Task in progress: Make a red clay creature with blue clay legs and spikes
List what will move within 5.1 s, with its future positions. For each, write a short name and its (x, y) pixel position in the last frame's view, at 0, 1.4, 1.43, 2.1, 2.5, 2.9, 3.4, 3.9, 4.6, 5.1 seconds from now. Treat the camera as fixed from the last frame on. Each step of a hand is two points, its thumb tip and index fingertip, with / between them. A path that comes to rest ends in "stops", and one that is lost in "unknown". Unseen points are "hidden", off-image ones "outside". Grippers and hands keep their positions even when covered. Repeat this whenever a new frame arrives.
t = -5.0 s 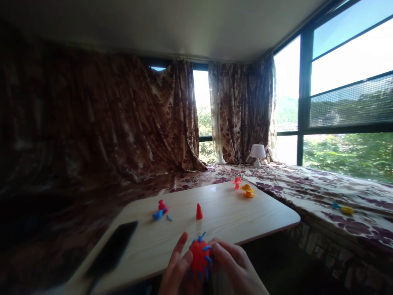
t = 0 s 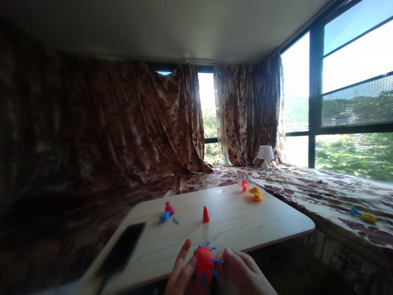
red clay cap with blue spikes: (204, 261) (200, 259) (200, 260) (202, 261) (200, 260) (213, 265) (217, 268) (217, 240) (201, 197) (203, 199)
right hand: (224, 248)/(217, 266) (219, 270)/(218, 265) (219, 269)/(217, 266) (218, 265)/(214, 269) (219, 268)/(217, 261) (225, 260)/(209, 257) (228, 266)/(211, 259) (223, 233)/(217, 236) (202, 192)/(201, 196) (205, 193)/(203, 198)

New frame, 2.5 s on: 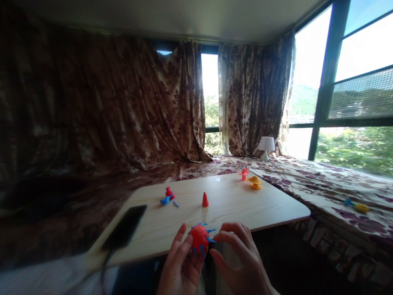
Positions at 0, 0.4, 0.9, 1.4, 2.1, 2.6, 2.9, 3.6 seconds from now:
red clay cap with blue spikes: (200, 239) (212, 244) (216, 247) (216, 222) (201, 183) (203, 185) (199, 182) (205, 191)
left hand: (193, 238)/(182, 222) (215, 250)/(177, 219) (200, 241)/(180, 216) (192, 221)/(182, 206) (201, 182)/(201, 177) (204, 182)/(205, 181) (200, 179)/(200, 179) (204, 188)/(205, 189)
right hand: (218, 247)/(216, 241) (225, 240)/(209, 237) (227, 246)/(210, 239) (222, 216)/(216, 219) (202, 178)/(201, 182) (206, 179)/(203, 184) (209, 184)/(207, 188) (226, 197)/(221, 196)

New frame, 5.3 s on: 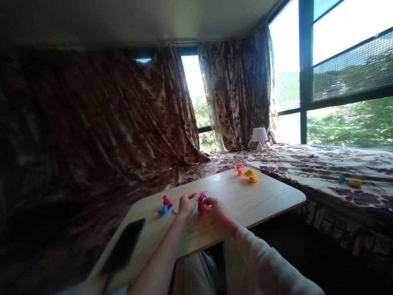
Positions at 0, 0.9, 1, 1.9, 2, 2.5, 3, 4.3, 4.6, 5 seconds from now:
red clay cap with blue spikes: (202, 198) (188, 211) (188, 218) (193, 229) (194, 229) (198, 234) (200, 236) (199, 236) (199, 237) (199, 239)
red clay cone: hidden (207, 213) (205, 219) (203, 232) (203, 231) (208, 237) (210, 241) (209, 238) (211, 239) (212, 242)
left hand: (202, 193)/(201, 193) (183, 213)/(186, 214) (182, 220)/(185, 218) (184, 230)/(186, 222) (184, 230)/(187, 223) (192, 235)/(193, 225) (191, 234)/(195, 224) (191, 234)/(196, 227) (192, 233)/(197, 229) (195, 235)/(204, 230)

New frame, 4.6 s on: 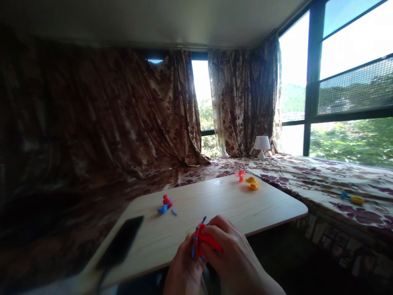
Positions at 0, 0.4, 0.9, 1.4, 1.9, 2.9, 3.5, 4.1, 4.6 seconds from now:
red clay cap with blue spikes: (199, 240) (200, 242) (203, 240) (189, 210) (201, 210) stops
red clay cone: (211, 243) (213, 246) (214, 245) (197, 214) (202, 219) stops
left hand: (192, 235)/(197, 232) (197, 237)/(205, 233) (197, 238)/(198, 234) (186, 208)/(190, 207) (200, 206)/(201, 209) (187, 214)/(187, 210) stops
right hand: (205, 243)/(200, 245) (207, 244)/(204, 251) (210, 249)/(201, 237) (210, 228)/(204, 212) (218, 221)/(213, 216) (206, 218)/(209, 218) (206, 216)/(207, 217) (209, 216)/(207, 219) (210, 221)/(208, 220)

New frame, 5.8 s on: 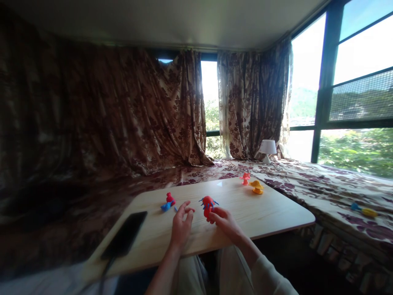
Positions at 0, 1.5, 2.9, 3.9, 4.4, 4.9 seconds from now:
left hand: (191, 209)/(189, 201) (205, 195)/(206, 200) (207, 197)/(212, 196) (205, 205)/(210, 190) (208, 204)/(213, 197) (209, 202)/(211, 200)
right hand: (208, 212)/(205, 216) (208, 213)/(206, 212) (212, 209)/(209, 209) (213, 206)/(211, 213) (214, 205)/(212, 217) (214, 203)/(213, 218)

